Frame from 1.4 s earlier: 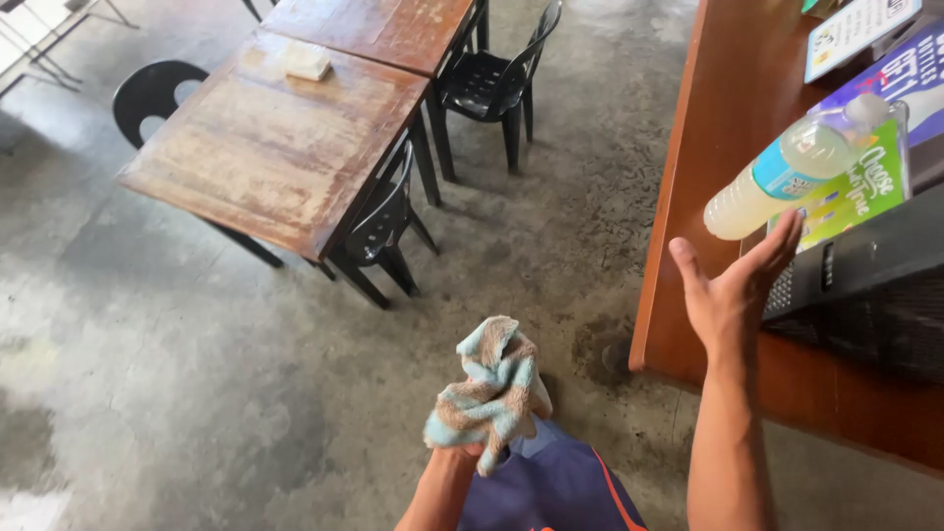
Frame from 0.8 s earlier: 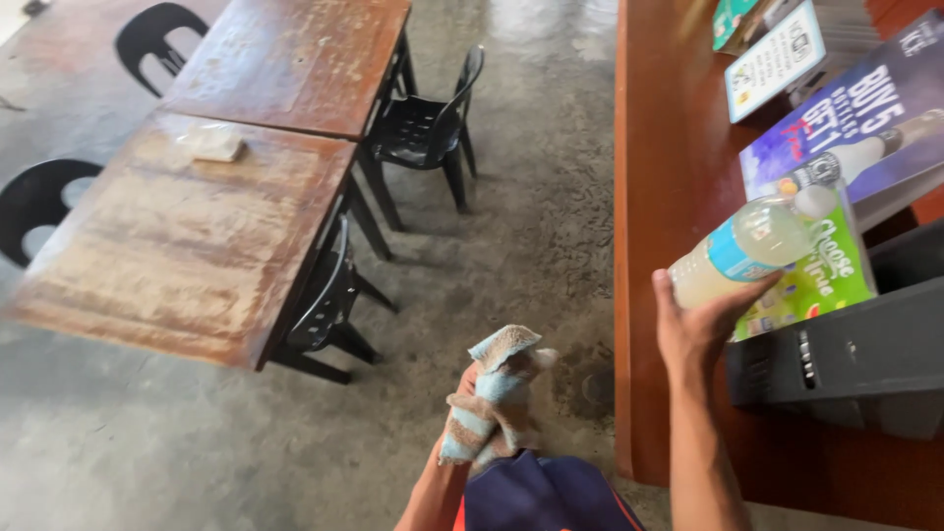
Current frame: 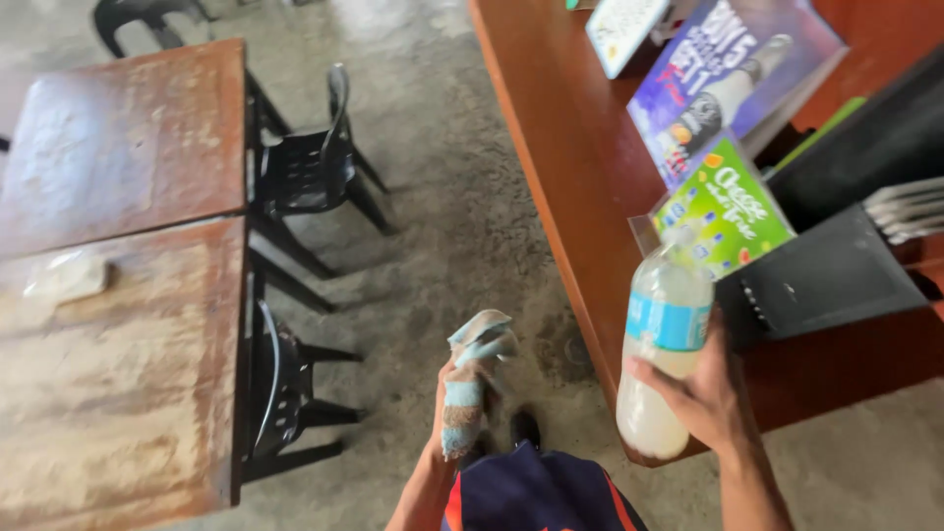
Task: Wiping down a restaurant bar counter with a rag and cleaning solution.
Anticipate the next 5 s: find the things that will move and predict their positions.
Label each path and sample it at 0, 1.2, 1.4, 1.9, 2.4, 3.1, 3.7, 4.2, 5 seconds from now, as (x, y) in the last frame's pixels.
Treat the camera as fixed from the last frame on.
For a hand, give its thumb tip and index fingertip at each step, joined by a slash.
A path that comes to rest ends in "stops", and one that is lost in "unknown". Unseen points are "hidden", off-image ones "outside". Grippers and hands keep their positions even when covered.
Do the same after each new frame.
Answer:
blue and brown striped rag: (474, 379) (493, 363) (508, 332) (590, 300) (592, 258) (585, 189) (599, 237) (605, 238) (567, 182)
plastic bottle of cloudy cleaning solution with blue label: (665, 347) (643, 332) (658, 338) (686, 391) (703, 336) (699, 297) (678, 248) stops
left hand: (483, 355)/(496, 337) (505, 325)/(518, 323) (524, 312)/(524, 297) (604, 347)/(600, 327) (618, 276)/(621, 234) (618, 198)/(618, 180) (622, 271)/(632, 241) (637, 265)/(645, 238) (585, 207)/(591, 165)
right hand: (634, 362)/(683, 294) (626, 324)/(625, 300) (641, 345)/(629, 298) (651, 449)/(658, 375) (659, 419)/(705, 338) (632, 369)/(705, 314) (604, 468)/(634, 440) (573, 242)/(621, 222) (564, 170)/(587, 158)

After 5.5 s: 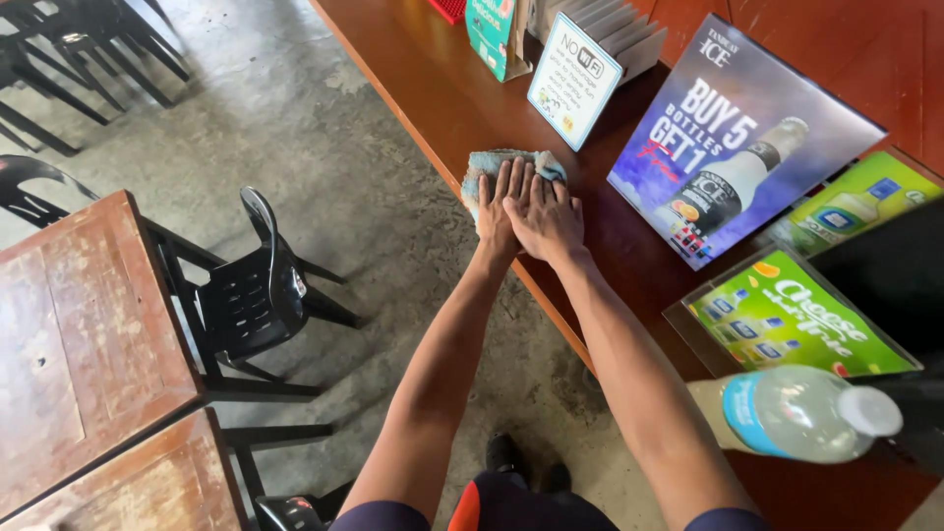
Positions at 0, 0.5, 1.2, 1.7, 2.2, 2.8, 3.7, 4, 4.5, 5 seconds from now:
blue and brown striped rag: (513, 189) (518, 222) (517, 217) (507, 209) (489, 190) (487, 184) (514, 242) (525, 260) (553, 291) (578, 334)
left hand: (540, 218)/(533, 169) (538, 257)/(533, 214) (534, 238)/(518, 191) (506, 218)/(499, 173) (488, 187)/(476, 155) (489, 182)/(476, 153) (515, 242)/(506, 207) (524, 261)/(519, 225) (546, 294)/(551, 257) (560, 356)/(571, 315)
right hand: (506, 199)/(538, 175) (503, 249)/(540, 222) (490, 215)/(519, 188) (493, 194)/(506, 169) (483, 180)/(485, 155) (485, 178)/(484, 154) (511, 238)/(518, 211) (521, 258)/(531, 227) (547, 289)/(559, 258) (558, 345)/(585, 312)

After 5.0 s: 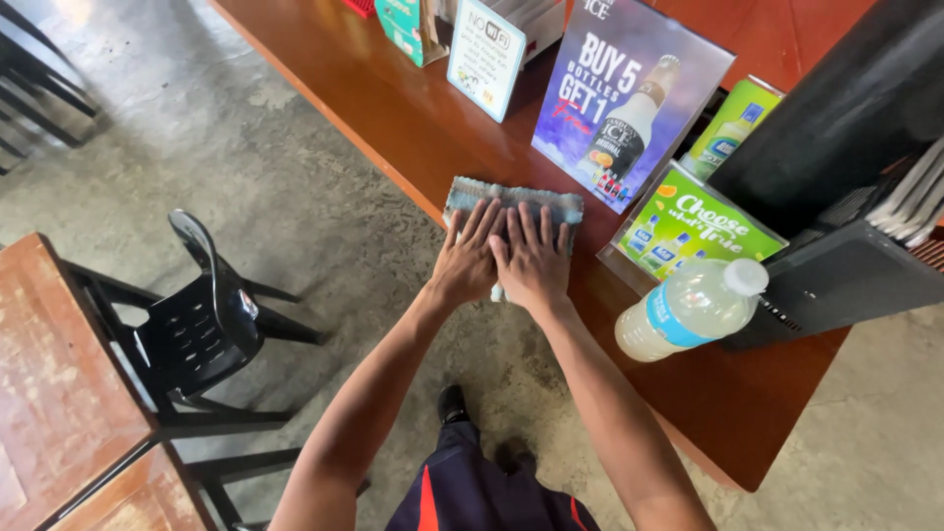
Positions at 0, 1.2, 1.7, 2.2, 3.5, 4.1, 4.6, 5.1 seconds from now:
blue and brown striped rag: (512, 227) (394, 167) (377, 136) (368, 117) (361, 107) (348, 86) (340, 77) (342, 70)
left hand: (500, 249)/(503, 212) (386, 171)/(374, 137) (368, 138)/(356, 111) (355, 117)/(343, 94) (353, 104)/(331, 85) (343, 81)/(320, 61) (335, 71)/(313, 50) (335, 64)/(315, 44)
right hand: (496, 239)/(515, 209) (372, 164)/(388, 135) (356, 135)/(366, 109) (348, 115)/(354, 92) (347, 101)/(341, 83) (336, 75)/(330, 58) (330, 65)/(323, 49) (330, 58)/(325, 42)

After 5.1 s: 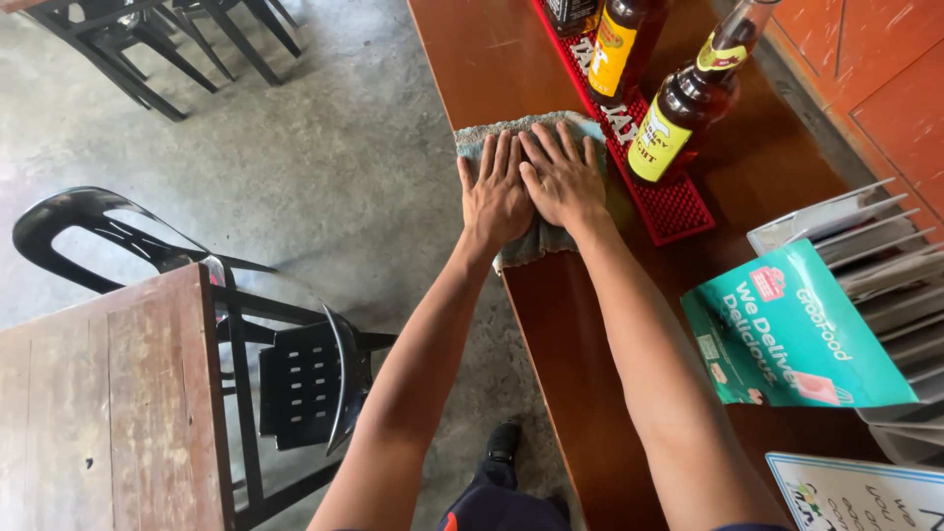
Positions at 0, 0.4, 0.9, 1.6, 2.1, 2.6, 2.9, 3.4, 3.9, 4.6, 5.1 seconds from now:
blue and brown striped rag: (531, 183) (537, 178) (541, 226) (553, 279) (552, 271) (547, 253) (542, 246) (539, 199) (536, 193) (528, 175) (522, 151)
left hand: (527, 177)/(514, 136) (533, 172)/(521, 135) (537, 223)/(526, 181) (547, 275)/(536, 230) (547, 265)/(529, 220) (540, 247)/(526, 205) (535, 238)/(516, 197) (530, 184)/(510, 150) (528, 178)/(508, 145) (524, 161)/(503, 124) (522, 144)/(501, 105)
right hand: (525, 165)/(526, 132) (531, 165)/(534, 134) (535, 217)/(539, 180) (545, 271)/(554, 229) (544, 258)/(551, 218) (534, 242)/(543, 200) (532, 228)/(540, 191) (530, 175)/(533, 144) (529, 170)/(530, 138) (526, 153)/(527, 120) (521, 132)/(521, 99)

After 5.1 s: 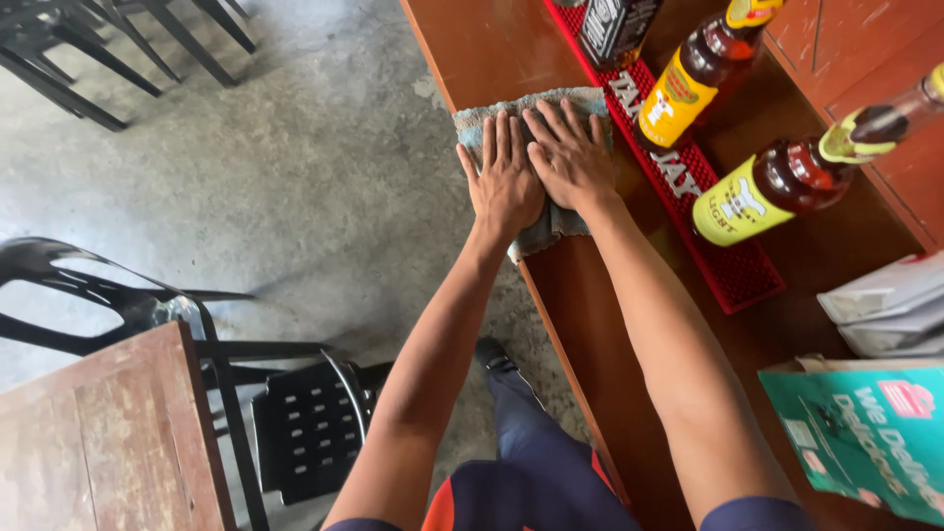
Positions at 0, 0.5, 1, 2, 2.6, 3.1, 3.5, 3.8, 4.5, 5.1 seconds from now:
blue and brown striped rag: (534, 167) (532, 130) (530, 102) (523, 25) (519, 16) (519, 18) (526, 42) (527, 54) (541, 99) (528, 122)
left hand: (535, 160)/(511, 118) (532, 122)/(511, 83) (527, 92)/(508, 54) (520, 17)/outside (515, 3)/outside (512, 21)/outside (515, 44)/(498, 11) (513, 65)/(496, 27) (537, 104)/(525, 65) (527, 141)/(511, 94)
right hand: (534, 147)/(531, 111) (529, 111)/(528, 76) (525, 83)/(525, 48) (518, 7)/outside outside (510, 2)/outside (513, 30)/outside (514, 46)/(517, 13) (537, 89)/(540, 57) (528, 127)/(538, 88)

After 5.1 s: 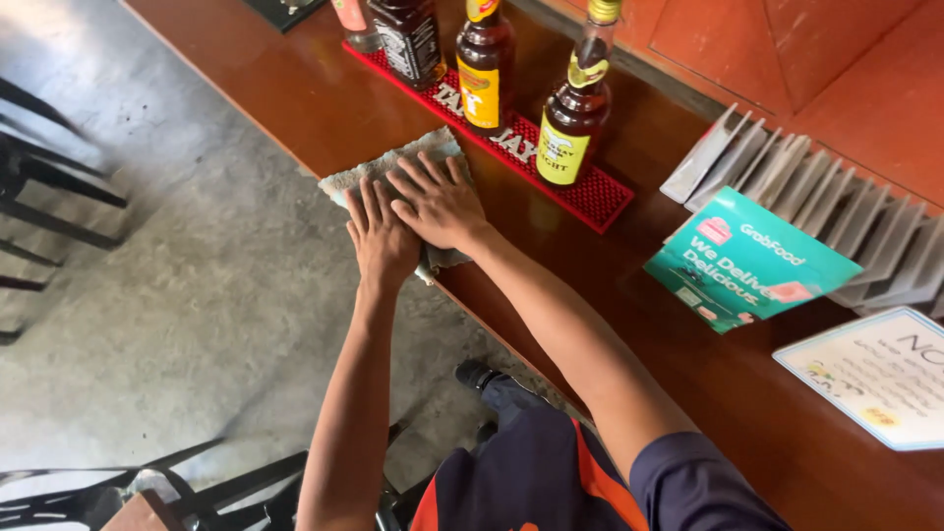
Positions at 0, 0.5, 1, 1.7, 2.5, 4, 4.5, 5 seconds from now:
blue and brown striped rag: (401, 199) (402, 221) (362, 168) (352, 111) (347, 81) (329, 54) (326, 49) (320, 35)
left hand: (407, 215)/(377, 182) (408, 234)/(377, 196) (360, 171)/(332, 140) (352, 120)/(319, 88) (341, 91)/(310, 61) (316, 60)/(293, 29) (313, 54)/(288, 25) (308, 41)/(285, 14)
right hand: (401, 204)/(398, 169) (395, 220)/(387, 185) (351, 163)/(341, 134) (338, 105)/(326, 80) (325, 73)/(312, 47) (306, 46)/(298, 23) (301, 39)/(293, 15) (296, 25)/(287, 2)

